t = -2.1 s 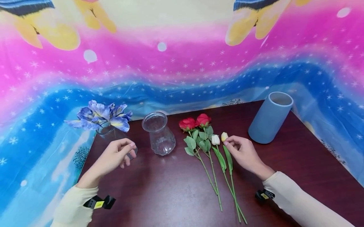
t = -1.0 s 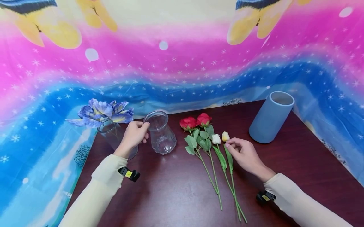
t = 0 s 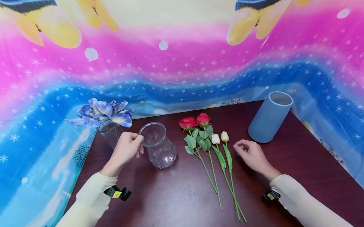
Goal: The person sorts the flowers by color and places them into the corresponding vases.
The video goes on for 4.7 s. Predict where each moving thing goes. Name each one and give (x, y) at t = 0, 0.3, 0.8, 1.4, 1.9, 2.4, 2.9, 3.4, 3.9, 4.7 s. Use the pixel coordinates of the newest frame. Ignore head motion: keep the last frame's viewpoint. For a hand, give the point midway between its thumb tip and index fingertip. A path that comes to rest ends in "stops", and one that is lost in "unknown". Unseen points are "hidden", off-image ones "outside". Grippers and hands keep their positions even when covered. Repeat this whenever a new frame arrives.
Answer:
clear ribbed glass vase: (159, 146) (157, 152) (158, 158) stops
pale yellow tulip: (231, 172) (231, 172) (231, 172) (231, 172) (231, 172) (231, 171) (234, 170) (235, 158) (233, 148) (221, 135)
left hand: (143, 144) (141, 150) (141, 157) (143, 156) stops
right hand: (237, 147) (235, 155) (233, 162) (233, 164) (233, 165) (235, 165) (237, 163) (239, 154) (236, 145) (223, 134)

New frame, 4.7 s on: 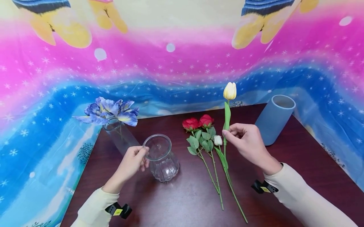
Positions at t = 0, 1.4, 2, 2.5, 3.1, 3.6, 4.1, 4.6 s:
pale yellow tulip: (225, 135) (202, 125) (188, 111) (180, 105) (168, 125) (166, 137) (164, 139) (164, 142)
right hand: (226, 134) (203, 122) (189, 111) (180, 105) (169, 122) (166, 134) (167, 138) (167, 139)

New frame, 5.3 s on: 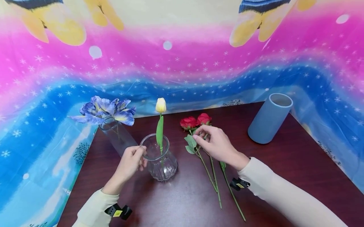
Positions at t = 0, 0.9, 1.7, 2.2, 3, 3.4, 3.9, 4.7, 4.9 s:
white tulip: (225, 173) (225, 173) (226, 174) (226, 173) (228, 174) (228, 173) (227, 173) (229, 166) (230, 162)
right hand: (196, 138) (226, 176) (231, 180) (230, 179) (231, 180) (231, 180) (233, 178) (234, 171) (234, 167)

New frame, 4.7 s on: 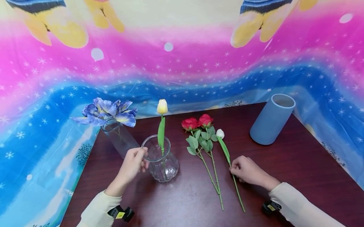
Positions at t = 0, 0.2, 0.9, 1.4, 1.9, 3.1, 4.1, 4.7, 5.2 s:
white tulip: (231, 168) (231, 164) (233, 143) (231, 133) (225, 125) (201, 109) (175, 115) (159, 131) (155, 139)
right hand: (236, 172) (235, 168) (235, 152) (232, 145) (225, 135) (199, 120) (173, 126) (162, 139) (158, 147)

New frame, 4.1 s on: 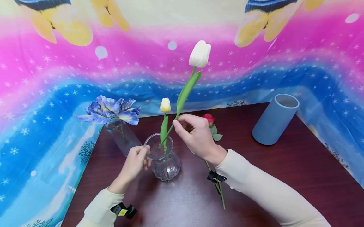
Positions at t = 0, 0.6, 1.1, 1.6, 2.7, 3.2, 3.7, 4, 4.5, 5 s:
white tulip: (179, 113) (162, 130) (157, 138) (156, 141) (157, 142) (157, 145) (157, 145) (157, 145) (159, 143) (159, 143)
right hand: (176, 124) (164, 137) (160, 146) (159, 147) (163, 151) (161, 152) (159, 150) (160, 149) (163, 147) (173, 146)

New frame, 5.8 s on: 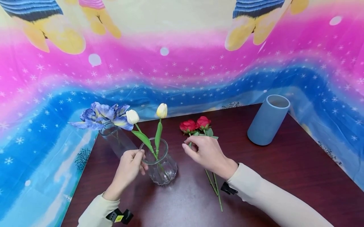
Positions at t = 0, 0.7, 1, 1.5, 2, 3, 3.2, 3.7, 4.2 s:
clear ribbed glass vase: (160, 162) (160, 155) (159, 151) (161, 142) (160, 140) stops
left hand: (146, 156) (145, 150) (145, 146) (147, 137) (147, 136) (146, 133) (146, 134) (146, 135) (146, 142)
right hand: (186, 146) (194, 144) (195, 144) (196, 144) (198, 144) (200, 145) (201, 144) (216, 130) (230, 127)

